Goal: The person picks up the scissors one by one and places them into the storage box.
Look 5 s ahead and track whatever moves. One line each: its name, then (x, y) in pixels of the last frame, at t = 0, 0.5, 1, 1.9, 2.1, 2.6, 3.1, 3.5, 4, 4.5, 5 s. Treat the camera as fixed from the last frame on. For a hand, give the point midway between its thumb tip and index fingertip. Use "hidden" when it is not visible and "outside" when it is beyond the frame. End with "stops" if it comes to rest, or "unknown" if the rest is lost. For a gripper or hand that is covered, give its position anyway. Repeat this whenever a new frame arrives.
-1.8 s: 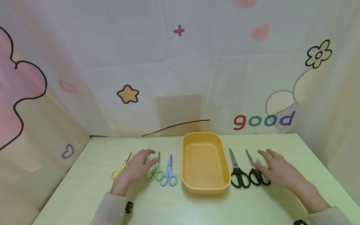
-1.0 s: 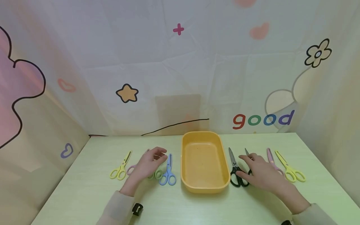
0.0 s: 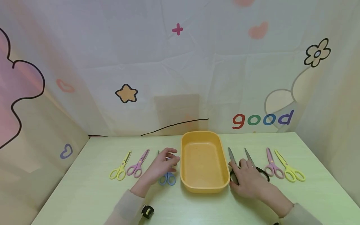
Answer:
black-handled scissors: (235, 167) (235, 166) (234, 162) (235, 161) (235, 161) (237, 154) (237, 147) (231, 147) (219, 150) (206, 152) (197, 156)
right hand: (228, 170) (226, 171) (225, 165) (224, 166) (225, 167) (229, 161) (228, 155) (222, 156) (213, 158) (201, 161) (193, 165)

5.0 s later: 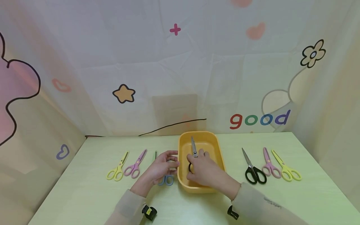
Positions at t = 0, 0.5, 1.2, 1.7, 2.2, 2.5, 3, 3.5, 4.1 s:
black-handled scissors: (195, 156) (192, 161) (191, 163) stops
right hand: (191, 165) (187, 169) (187, 171) (186, 168) (190, 163) (197, 157) (211, 150) (224, 151) (234, 161)

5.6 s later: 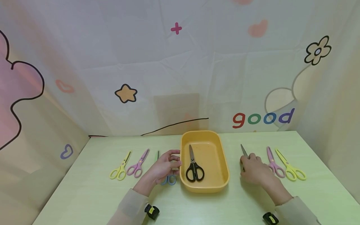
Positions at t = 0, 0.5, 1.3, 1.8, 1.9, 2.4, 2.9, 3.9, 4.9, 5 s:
black-handled scissors: (249, 162) (246, 162) (246, 162) (246, 160) (246, 158) (244, 151) (235, 147) (207, 153) (208, 164) (208, 164)
right hand: (239, 163) (237, 163) (237, 165) (236, 165) (236, 164) (234, 157) (227, 155) (203, 162) (204, 170) (204, 170)

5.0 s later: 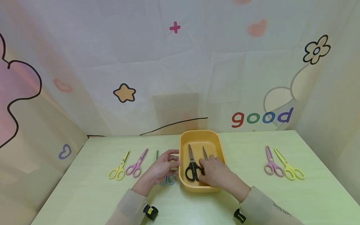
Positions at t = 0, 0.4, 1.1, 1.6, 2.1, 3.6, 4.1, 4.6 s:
pink scissors: (271, 162) (271, 162) (271, 162) (271, 162) (271, 162) (271, 161) (261, 160) (255, 160)
right hand: (203, 169) (203, 170) (205, 169) (203, 160) (216, 150) (250, 162) (244, 163) (238, 159)

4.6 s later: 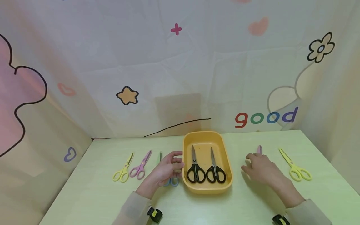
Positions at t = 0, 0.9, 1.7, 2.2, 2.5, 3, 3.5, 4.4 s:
pink scissors: (260, 161) (257, 159) (257, 159) (256, 159) (253, 153) (246, 148) (235, 148) (213, 152)
right hand: (242, 160) (246, 161) (248, 161) (246, 157) (242, 156) (238, 155) (229, 156) (210, 163)

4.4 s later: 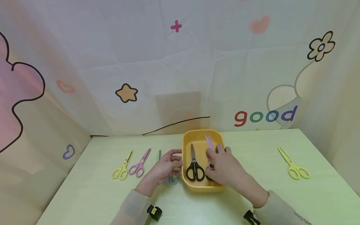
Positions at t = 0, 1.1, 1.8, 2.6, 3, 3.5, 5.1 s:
pink scissors: (213, 150) (214, 163) stops
right hand: (210, 161) (207, 167) (207, 160) (225, 155) (234, 157) (244, 160) unknown

